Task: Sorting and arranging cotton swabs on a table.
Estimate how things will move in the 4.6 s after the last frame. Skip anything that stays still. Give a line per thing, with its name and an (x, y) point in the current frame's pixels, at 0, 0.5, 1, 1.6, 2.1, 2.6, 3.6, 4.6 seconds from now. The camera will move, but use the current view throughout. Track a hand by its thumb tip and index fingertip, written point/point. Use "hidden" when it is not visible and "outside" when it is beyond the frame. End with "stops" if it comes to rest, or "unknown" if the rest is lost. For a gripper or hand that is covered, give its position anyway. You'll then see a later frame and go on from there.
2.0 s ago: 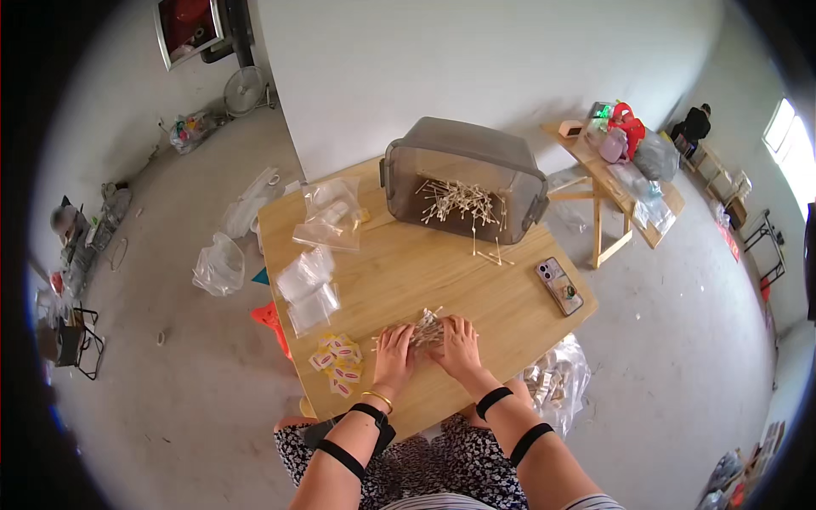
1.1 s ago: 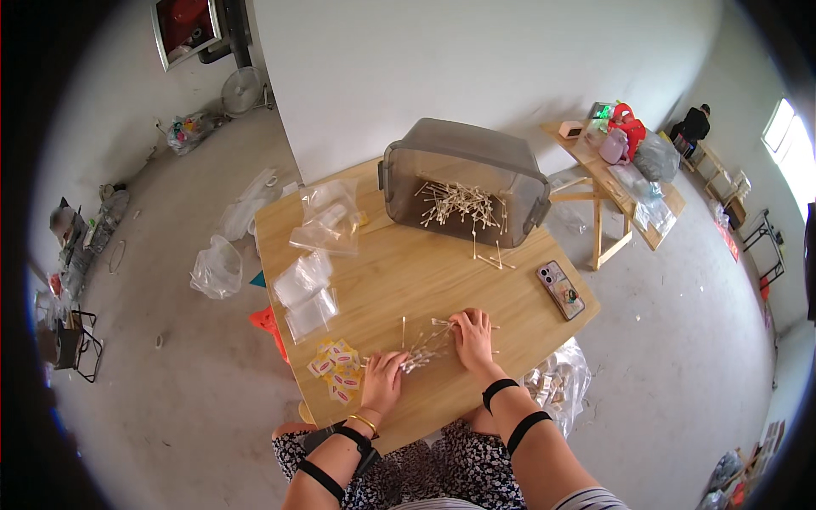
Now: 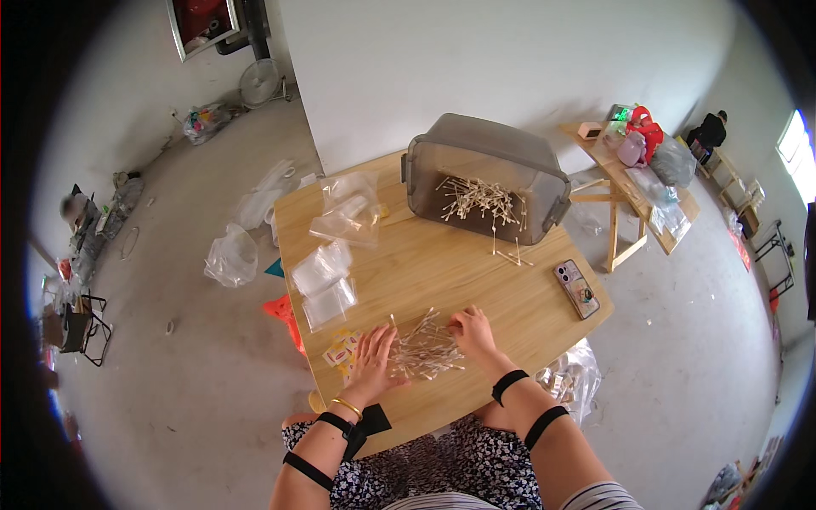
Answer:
bunch of wooden cotton swabs: (425, 348) (433, 345) (442, 346) (440, 345) (413, 348) (428, 347) (438, 344) (426, 348)
left hand: (406, 381)/(394, 330) (418, 361)/(396, 313) (427, 366)/(427, 331) (433, 368)/(420, 324) (383, 359)/(381, 347) (428, 370)/(419, 332) (441, 366)/(431, 329) (429, 359)/(422, 325)
right hand: (454, 327)/(450, 321) (479, 324)/(476, 319) (467, 338)/(464, 323) (452, 363)/(450, 321) (435, 369)/(425, 323) (435, 362)/(430, 328) (450, 347)/(461, 320) (434, 334)/(430, 324)

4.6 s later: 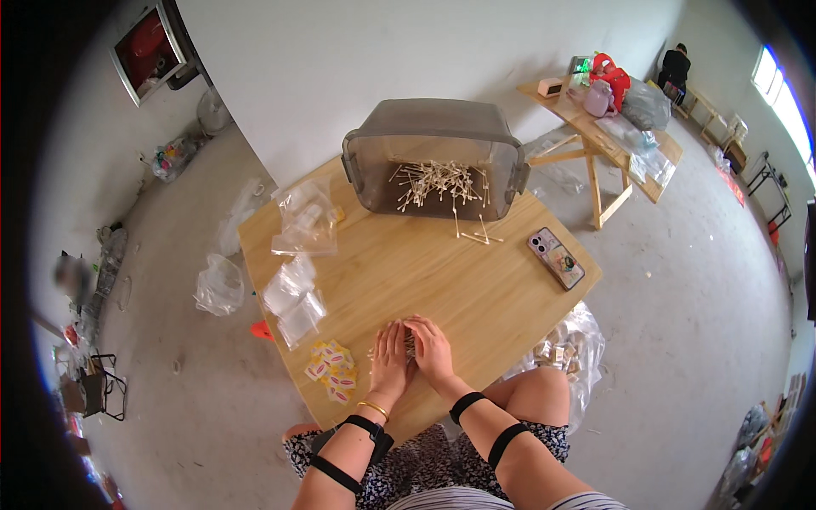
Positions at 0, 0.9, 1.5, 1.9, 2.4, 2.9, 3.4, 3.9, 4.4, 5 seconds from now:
bunch of wooden cotton swabs: (409, 344) (399, 351) (406, 345) (404, 348) (395, 353) (402, 348) (397, 328) (393, 326) (397, 332) (394, 321)
left hand: (416, 355)/(402, 322) (407, 365)/(392, 331) (407, 362)/(394, 331) (409, 367)/(394, 334) (385, 381)/(365, 349) (410, 376)/(386, 349) (424, 343)/(395, 308) (412, 346)/(379, 303) (399, 358)/(381, 312) (420, 331)/(391, 298)
right hand: (415, 330)/(409, 320) (411, 333)/(406, 321) (422, 347)/(419, 325) (413, 345)/(414, 321) (444, 338)/(446, 317) (446, 339)/(447, 316) (442, 342)/(445, 318) stops

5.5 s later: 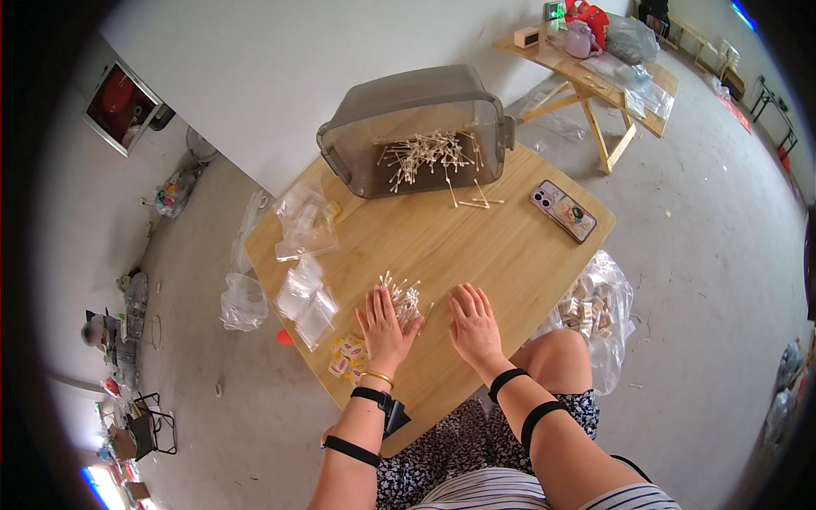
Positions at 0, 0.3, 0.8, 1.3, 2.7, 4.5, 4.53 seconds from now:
bunch of wooden cotton swabs: (399, 301) (402, 299) (401, 303) (389, 288) (406, 293) (412, 317) (411, 318)
left hand: (420, 319)/(382, 286) (426, 316)/(380, 280) (403, 335)/(376, 293) (418, 305)/(383, 278) (422, 311)/(386, 284) (420, 339)/(390, 301) (420, 339)/(392, 302)
right hand: (453, 321)/(453, 294) (455, 321)/(455, 294) (453, 321)/(453, 295) (454, 321)/(454, 294) (455, 322)/(455, 296) (422, 293)/(416, 283) (420, 296)/(414, 286)

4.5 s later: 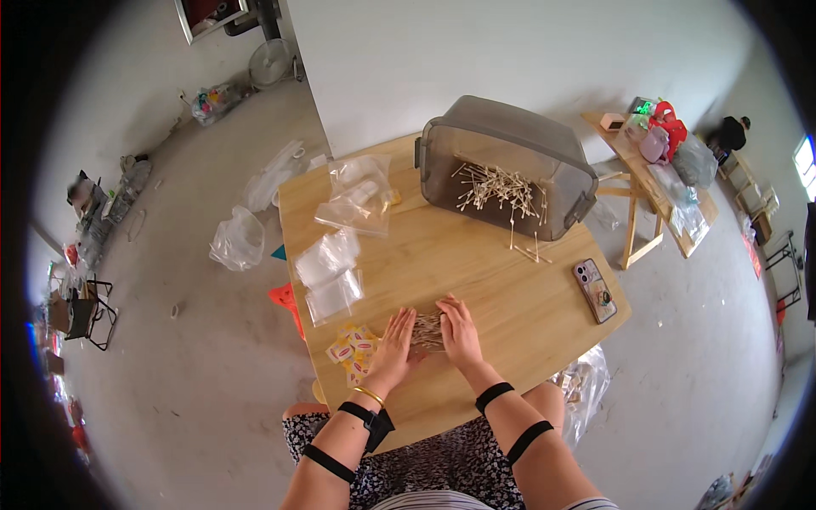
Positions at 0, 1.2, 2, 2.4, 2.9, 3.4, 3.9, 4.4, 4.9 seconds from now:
bunch of wooden cotton swabs: (426, 331) (425, 330) (427, 334) (424, 333) (428, 320) (427, 323) (427, 327) (426, 313) (424, 325)
left hand: (424, 353)/(414, 309) (430, 359)/(397, 304) (436, 352)/(426, 311) (431, 349)/(419, 313) (452, 342)/(421, 296) (437, 329)/(418, 297) (422, 323)/(418, 302) (444, 326)/(417, 288) (423, 347)/(415, 298)
right hand: (444, 315)/(441, 302) (425, 294)/(416, 281) (436, 319)/(430, 306) (435, 322)/(429, 305) (467, 335)/(479, 312) (463, 336)/(478, 314) stops

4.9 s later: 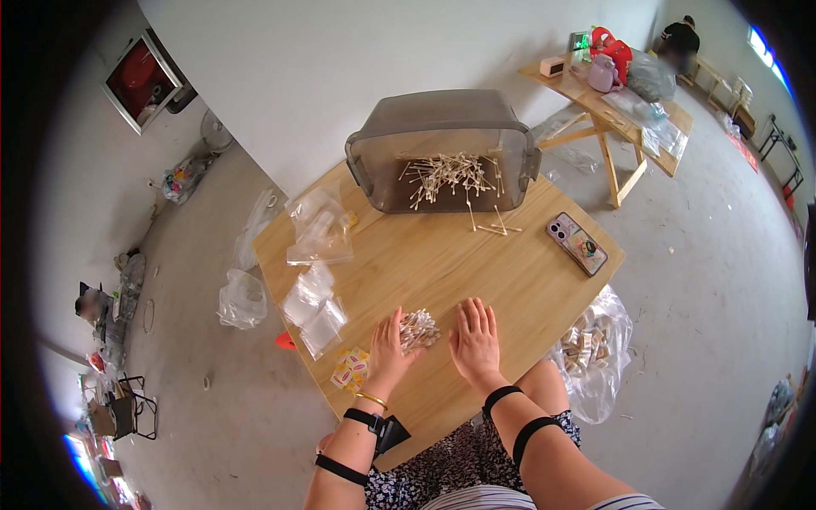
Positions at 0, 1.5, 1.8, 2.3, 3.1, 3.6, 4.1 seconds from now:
left hand: (422, 351)/(398, 307) (393, 325)/(383, 306) (404, 319)/(398, 301) (402, 338)/(388, 317) (438, 351)/(405, 310) (434, 347)/(406, 311) (436, 342)/(414, 299)
right hand: (452, 331)/(461, 305) (426, 298)/(421, 299) (413, 306)/(408, 308) (423, 310)/(410, 303) (441, 323)/(437, 304) (454, 326)/(457, 303) (453, 328)/(454, 306)

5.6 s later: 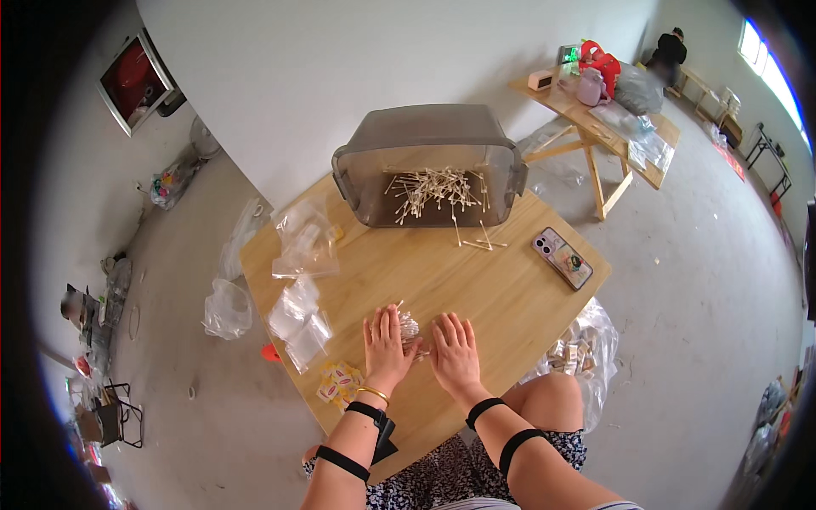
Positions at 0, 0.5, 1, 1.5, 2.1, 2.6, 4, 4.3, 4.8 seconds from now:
left hand: (420, 340)/(391, 306) (421, 346)/(391, 310) (415, 322)/(384, 291) (425, 372)/(402, 335) (420, 379)/(399, 343) (416, 362)/(397, 329) (397, 346)/(388, 317) (393, 344)/(387, 336) (385, 374)/(377, 365)

